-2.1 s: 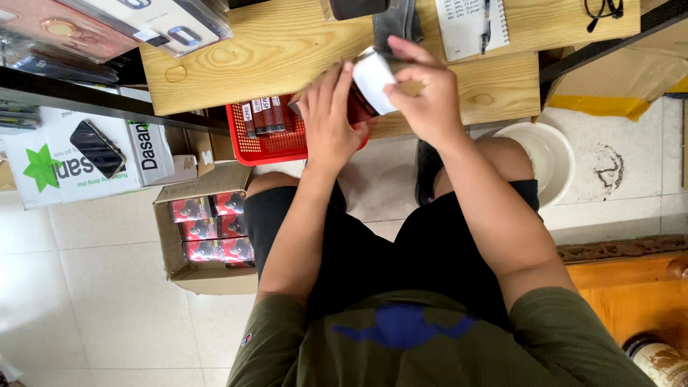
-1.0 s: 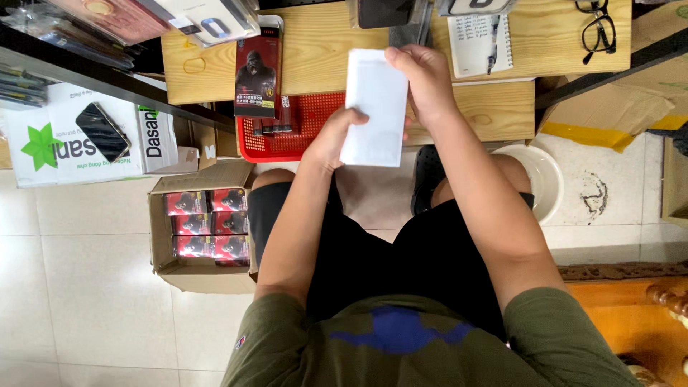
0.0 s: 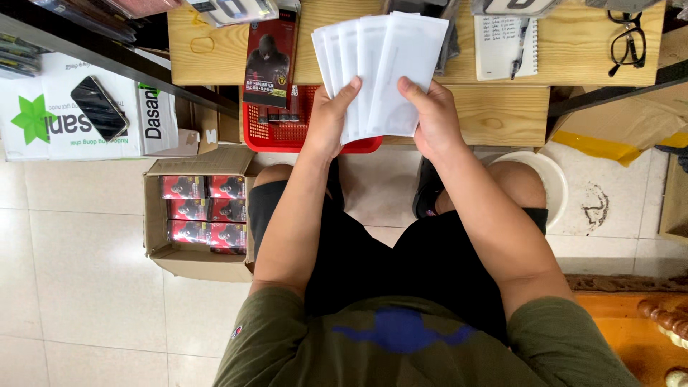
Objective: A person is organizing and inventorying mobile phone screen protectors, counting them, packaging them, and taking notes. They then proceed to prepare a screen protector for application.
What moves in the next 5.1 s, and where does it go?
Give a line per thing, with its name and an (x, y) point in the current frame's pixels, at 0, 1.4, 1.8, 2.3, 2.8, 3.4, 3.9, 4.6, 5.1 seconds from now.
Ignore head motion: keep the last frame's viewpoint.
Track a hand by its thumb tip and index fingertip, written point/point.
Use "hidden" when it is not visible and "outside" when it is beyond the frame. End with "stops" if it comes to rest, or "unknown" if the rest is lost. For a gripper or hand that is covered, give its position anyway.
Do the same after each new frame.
stack of white sleeves: (365, 80) (347, 50) stops
single white sleeve: (406, 74) (389, 89) (362, 93) (354, 93) (350, 90) (378, 113) (409, 144) stops
black screen protector: hidden hidden hidden hidden (337, 31) (389, 54) (439, 89) (442, 97) (438, 97)
left hand: (358, 71)/(360, 73) (349, 56)/(361, 50) (327, 62)/(373, 38) (317, 66)/(379, 60) (312, 65)/(375, 60) (357, 82)/(403, 89) (406, 117)/(440, 122) (414, 127)/(445, 127) (411, 125)/(442, 123)
right hand: (397, 76)/(397, 76) (385, 96)/(382, 86) (365, 138)/(364, 145) (368, 148)/(361, 139) (363, 141)/(365, 140) (429, 82)/(418, 75) (452, 76)/(448, 75) (451, 77)/(437, 80) (443, 85)/(435, 86)

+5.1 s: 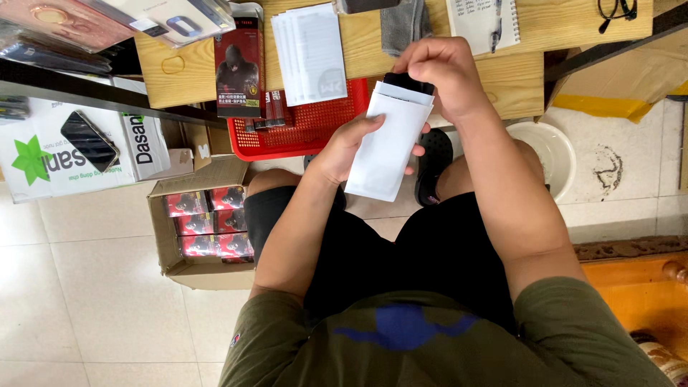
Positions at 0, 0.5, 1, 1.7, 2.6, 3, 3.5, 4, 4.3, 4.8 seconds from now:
single white sleeve: (388, 142) (396, 153) (392, 147) (350, 113) (332, 107) (348, 110) (287, 92) (318, 100) (312, 98) (343, 109)
black screen protector: (409, 84) (435, 67) (400, 102) (351, 117) (334, 112) (351, 115) (286, 88) (320, 101) (315, 101) (346, 112)
grey cleaning cloth: (403, 26) (403, 26) (403, 26) (403, 26) (403, 26) (403, 26) (403, 26) (404, 29) (393, 54) (355, 61)
left hand: (381, 118)/(418, 110) (392, 129)/(430, 128) (374, 98)/(430, 108) (318, 78)/(370, 81) (294, 73)/(352, 73) (322, 77)/(366, 72) (235, 60)/(287, 43) (275, 69)/(318, 44) (271, 68)/(317, 44) (321, 71)/(357, 61)
right hand: (412, 70)/(405, 72) (472, 5)/(437, 16) (437, 21)/(390, 46) (376, 111)/(356, 56) (356, 153)/(321, 102) (350, 137)/(331, 75) (341, 158)/(320, 116) (410, 27)/(426, 19) (401, 64)/(399, 47) (363, 75)/(366, 63)

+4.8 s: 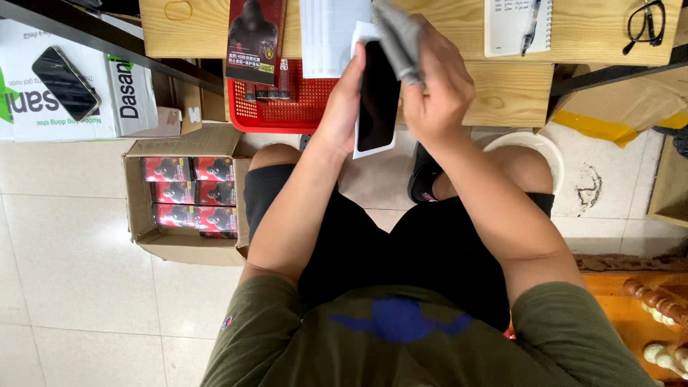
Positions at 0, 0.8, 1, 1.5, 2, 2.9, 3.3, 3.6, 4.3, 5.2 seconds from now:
single white sleeve: (374, 91) (322, 69) (340, 63) (372, 95) (321, 67) (335, 71) (342, 76) (364, 89) (305, 70) (363, 80)
black screen protector: (377, 95) (326, 63) (344, 60) (374, 97) (325, 60) (337, 44) (355, 78) (380, 94) (329, 62) (383, 77)
grey cleaning cloth: (398, 41) (340, 131) (348, 115) (375, 48) (342, 127) (349, 85) (439, 68) (414, 46) (381, 101) (419, 45)
left hand: (360, 46)/(398, 42) (285, 25)/(340, 12) (311, 32)/(364, 24) (352, 51)/(383, 37) (282, 25)/(342, 23) (297, 32)/(353, 31) (320, 31)/(340, 30) (353, 43)/(370, 41) (275, 30)/(282, 7) (367, 41)/(377, 33)
right hand: (403, 58)/(411, 45) (344, 146)/(328, 137) (346, 121)/(334, 117) (388, 64)/(374, 39) (337, 145)/(324, 140) (347, 100)/(335, 87) (449, 65)/(449, 91) (421, 67)/(418, 39) (390, 110)/(388, 90) (423, 59)/(423, 38)

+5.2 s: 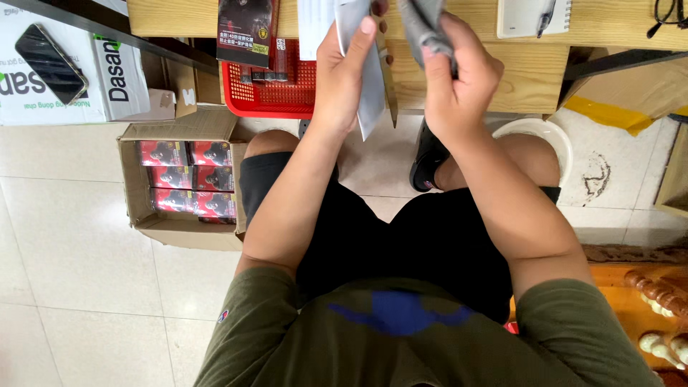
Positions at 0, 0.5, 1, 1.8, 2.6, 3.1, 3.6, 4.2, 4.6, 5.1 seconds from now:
single white sleeve: (363, 67) (325, 54) (370, 75) (311, 53) (352, 63) (379, 78) (368, 73) (356, 56) (334, 50) (346, 54)
black screen protector: (385, 65) (346, 45) (386, 77) (320, 46) (360, 55) (387, 81) (369, 74) (375, 64) (445, 48) (464, 68)
grey cleaning cloth: (426, 30) (349, 100) (404, 31) (349, 130) (387, 89) (448, 31) (462, 21) (484, 5) stops
left hand: (368, 23)/(379, 14) (312, 3)/(326, 3) (366, 33)/(390, 38) (265, 1)/outside (324, 13)/(380, 8) (367, 33)/(406, 44) (334, 24)/(396, 18) (360, 29)/outside (314, 10)/outside (332, 14)/(372, 17)
right hand: (430, 45)/(431, 22) (362, 105)/(350, 107) (412, 42)/(407, 26) (362, 141)/(345, 138) (385, 97)/(399, 77) outside/(452, 2) unknown

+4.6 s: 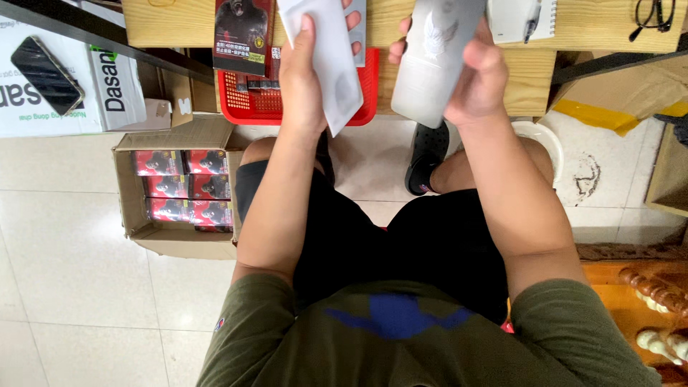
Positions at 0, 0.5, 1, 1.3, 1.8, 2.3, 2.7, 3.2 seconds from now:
single white sleeve: (328, 59) (340, 63) (362, 70) (370, 72) (378, 58) (384, 69) (384, 78) (386, 56)
black screen protector: (435, 56) (454, 74) (425, 67) (436, 71) (450, 45) (427, 51) (430, 50) (448, 31)
left hand: (308, 22)/outside (326, 25)/(364, 28) (354, 33)/(365, 37) (367, 40)/(368, 42) (369, 45)/(374, 43) (384, 59)/(386, 57) (387, 57)/(394, 46) (387, 56)/(387, 57)
right hand: (456, 52)/(427, 11) (488, 83)/(417, 47) (460, 76)/(399, 45) (479, 64)/(401, 61) (475, 35)/outside (438, 39)/(445, 5) (448, 29)/(447, 4) (494, 6)/outside

